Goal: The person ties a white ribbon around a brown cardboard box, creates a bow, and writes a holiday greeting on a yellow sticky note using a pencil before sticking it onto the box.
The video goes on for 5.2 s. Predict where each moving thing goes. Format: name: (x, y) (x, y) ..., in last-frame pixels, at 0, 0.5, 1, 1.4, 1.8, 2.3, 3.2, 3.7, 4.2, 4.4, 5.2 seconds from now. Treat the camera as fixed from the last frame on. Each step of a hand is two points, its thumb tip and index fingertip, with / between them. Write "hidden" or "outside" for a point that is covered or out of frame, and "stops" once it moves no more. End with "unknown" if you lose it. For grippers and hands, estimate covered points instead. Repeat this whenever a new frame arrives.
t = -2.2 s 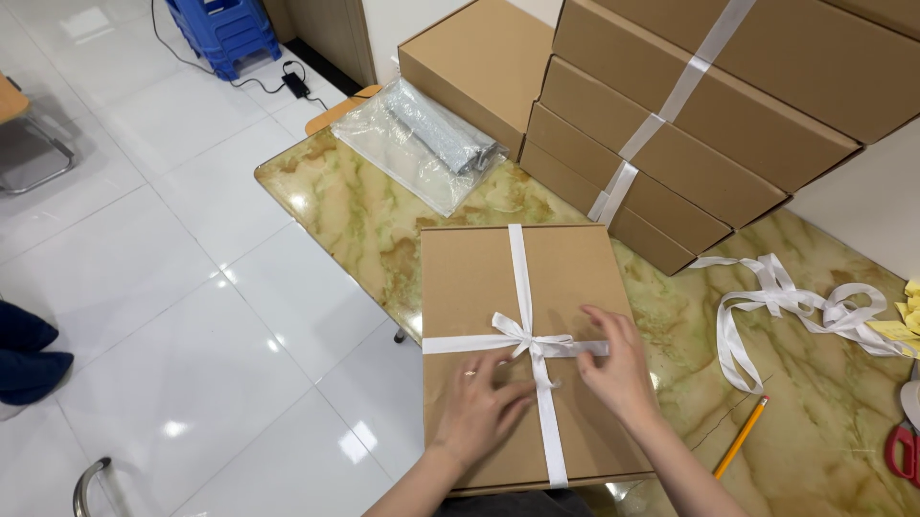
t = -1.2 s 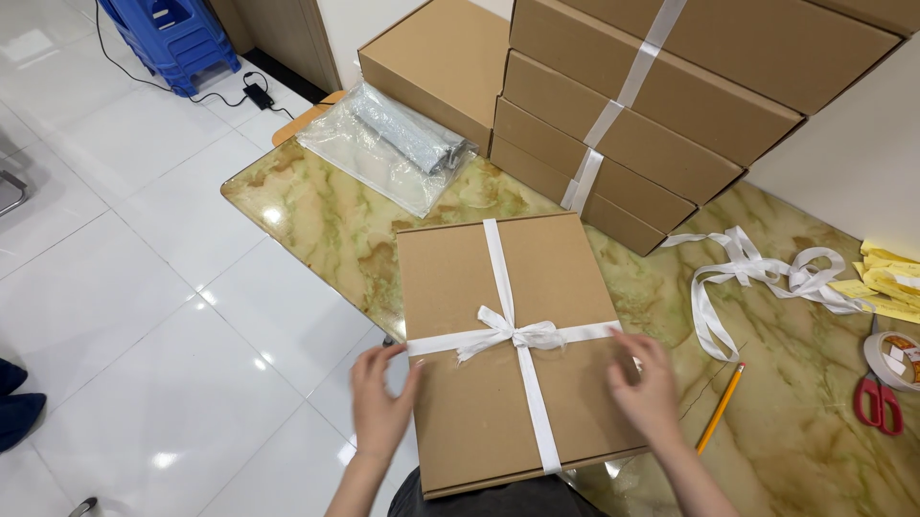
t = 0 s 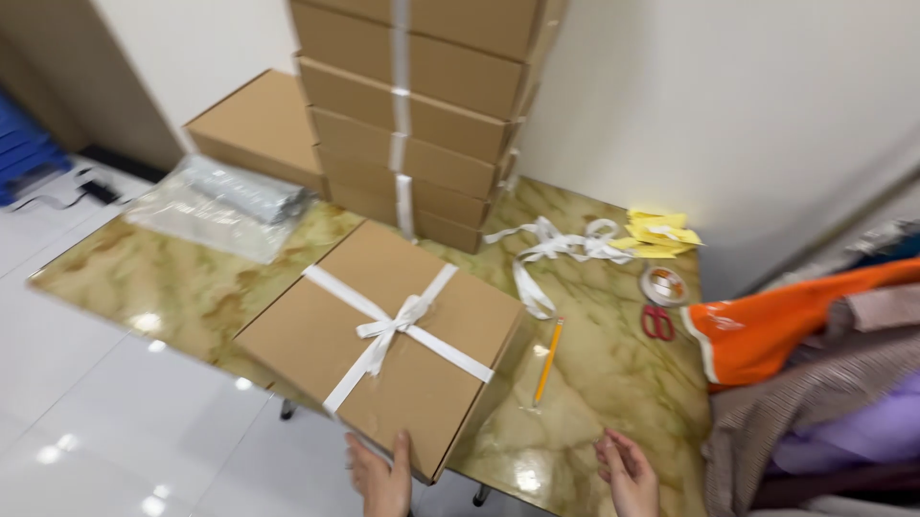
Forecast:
brown cardboard box with white ribbon bow: (385, 339) (388, 330) (417, 319) stops
yellow sticky note: hidden hidden (698, 235) (676, 246) (684, 223) (582, 265) (461, 307) (460, 310) (448, 327) (444, 337) (432, 368)
left hand: (400, 434)/(345, 437) (523, 345)/(494, 295) (607, 290)/(608, 272) (596, 286)/(599, 281) (593, 285)/(598, 281) (565, 268)/(552, 255) (442, 297)/(437, 279) (433, 300)/(431, 305) (420, 330)/(418, 336) (418, 341)/(417, 347) (413, 370)/(410, 376)
right hand: (607, 440)/(607, 429) (647, 400)/(640, 394) (688, 294)/(684, 298) (687, 266)/(677, 253) (685, 239)/(685, 242) (576, 286)/(581, 288) (462, 307)/(455, 310) (456, 309)/(455, 316) (447, 335)/(446, 339) (449, 348)/(447, 354) (446, 402)/(449, 375)

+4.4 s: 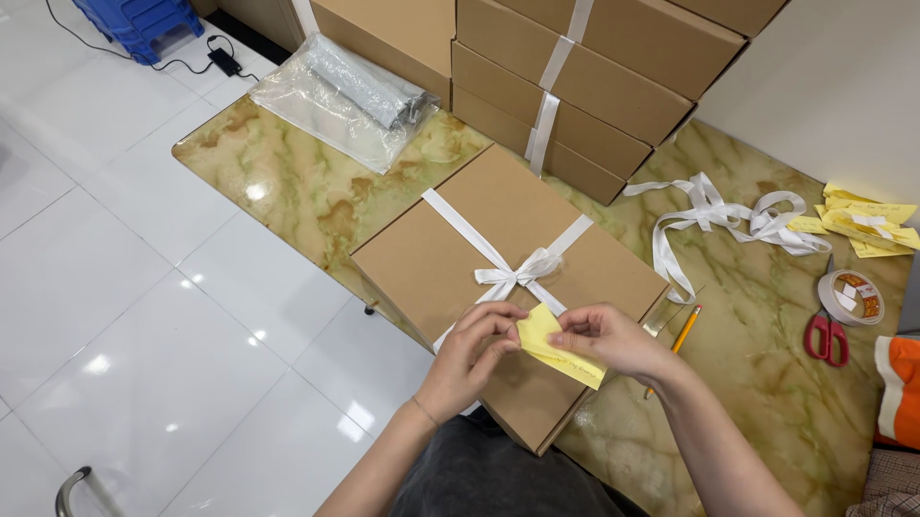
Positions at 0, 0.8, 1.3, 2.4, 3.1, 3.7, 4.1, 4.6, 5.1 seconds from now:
yellow sticky note: (558, 349) (528, 370) (526, 383) stops
left hand: (520, 339)/(516, 344) (499, 353)/(493, 357) (497, 360)/(491, 366) (494, 371)/(493, 373) (497, 371)/(493, 372) (494, 367)/(493, 369) (494, 365)/(496, 365) (525, 392)/(532, 374) (530, 417)/(539, 386)
right hand: (547, 341)/(544, 345) (530, 399)/(538, 367) (543, 390)/(547, 393) (546, 378)/(553, 384) (546, 378)/(550, 383) (545, 380)/(551, 383) (547, 381)/(555, 384) stops

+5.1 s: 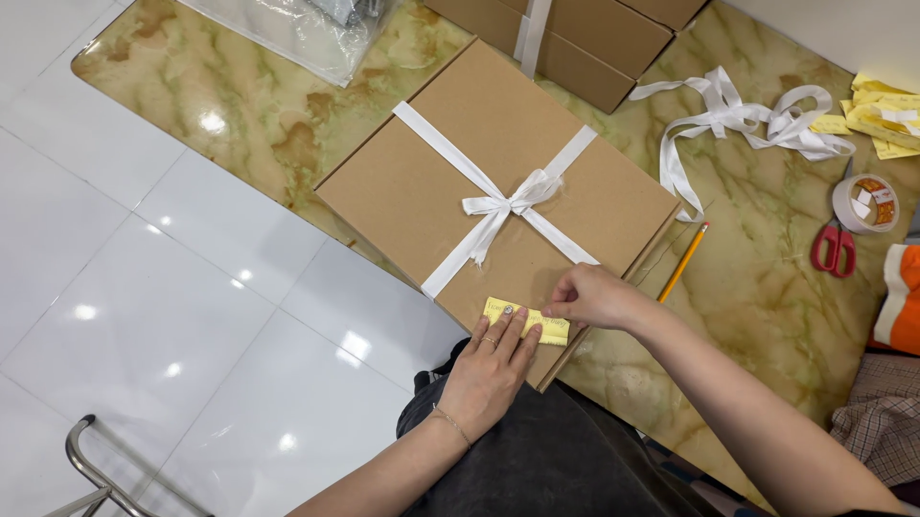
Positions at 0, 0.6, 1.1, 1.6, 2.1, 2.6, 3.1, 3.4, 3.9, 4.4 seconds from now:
left hand: (529, 357)/(538, 325) (505, 309)/(500, 283) (509, 313)/(510, 304) (513, 328)/(503, 306) (500, 333)/(486, 328) (507, 351)/(496, 353) (504, 317)/(489, 328) stops
right hand: (544, 314)/(559, 318) (548, 323)/(555, 316) (545, 310)/(549, 302) (550, 331)/(550, 305) (554, 328)/(551, 320) (555, 342)/(550, 333) (546, 311)/(548, 309) (540, 307)/(545, 308) (546, 302)/(552, 304) (548, 300)/(555, 302)

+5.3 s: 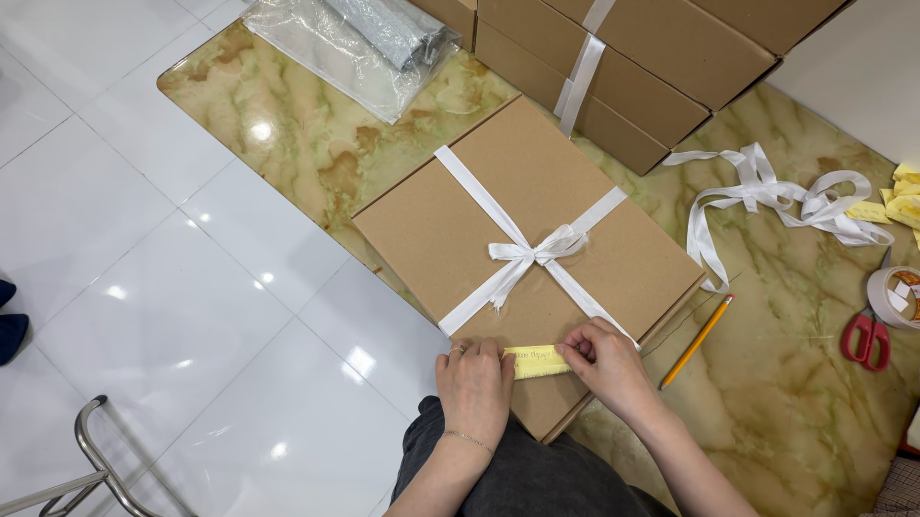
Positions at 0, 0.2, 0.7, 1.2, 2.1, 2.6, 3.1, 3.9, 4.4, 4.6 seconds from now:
left hand: (509, 357)/(498, 363) (510, 357)/(498, 363) (500, 357)/(485, 355) (550, 396)/(554, 356) (541, 406)/(567, 372) (512, 419)/(522, 371) (564, 412)/(559, 358) (526, 399)/(516, 340) stops
right hand: (560, 348)/(568, 353) (560, 349)/(567, 352) (560, 348)/(567, 353) (561, 348)/(568, 353) (575, 343)/(584, 333) (568, 353)/(571, 330) (565, 354)/(577, 327) (564, 343)/(582, 317) (578, 352)/(599, 317) (561, 376)/(566, 357)

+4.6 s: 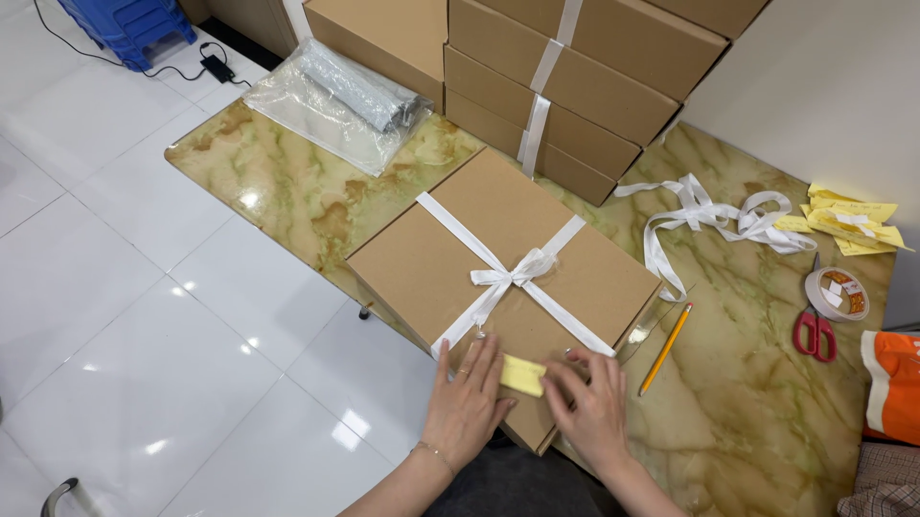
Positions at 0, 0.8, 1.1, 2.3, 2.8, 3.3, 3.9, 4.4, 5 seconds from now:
yellow sticky note: (520, 375) (554, 332) (548, 338) (584, 337) (548, 328) (520, 341) (519, 365) stops
yellow-orange pencil: (666, 349) (666, 349) (666, 349) (666, 349) (665, 347) (717, 336) (602, 341) (596, 364) (585, 370)
left hand: (517, 400)/(501, 352) (525, 326)/(524, 331) (523, 332)/(526, 342) (554, 339)/(554, 347) (527, 349)/(522, 351) (509, 369)/(500, 375) (482, 387)/(479, 392) (499, 399)/(491, 387) (501, 400)/(491, 379)
right hand: (546, 382)/(548, 364) (573, 322)/(570, 326) (552, 330)/(548, 331) (600, 333)/(596, 341) (636, 364)/(652, 388) (643, 325)/(641, 325) (538, 341)/(539, 340) (525, 368)/(529, 368) (517, 378)/(523, 381)

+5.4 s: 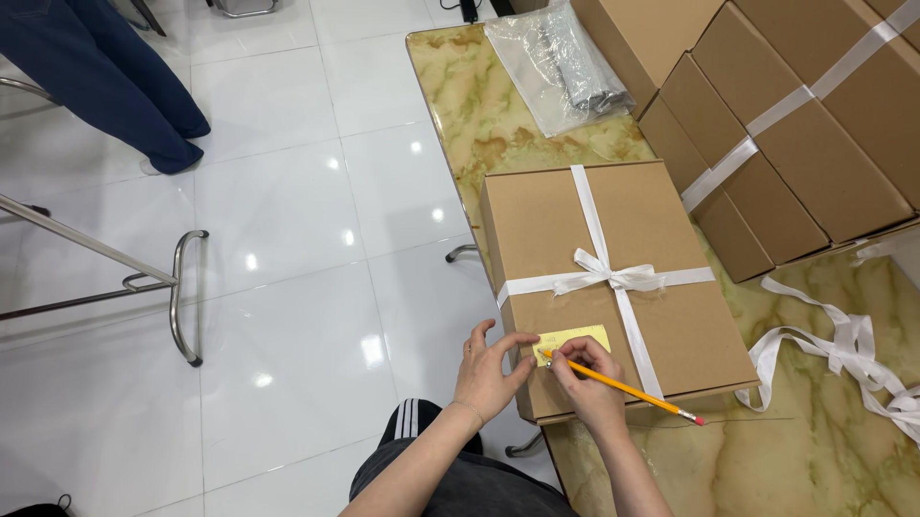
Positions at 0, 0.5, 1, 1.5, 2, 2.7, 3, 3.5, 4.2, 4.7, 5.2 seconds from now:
yellow-orange pencil: (622, 386) (629, 389) (630, 392) (629, 392) (628, 392) (639, 391) (645, 395) (637, 390) (646, 389) stops
right hand: (556, 354)/(559, 359) (562, 355)/(565, 360) (565, 356)/(566, 360) (565, 356)/(566, 360) (565, 355)/(566, 359) (571, 351)/(576, 358) (577, 353)/(580, 357) (573, 351)/(576, 358) (579, 352)/(582, 357) stops

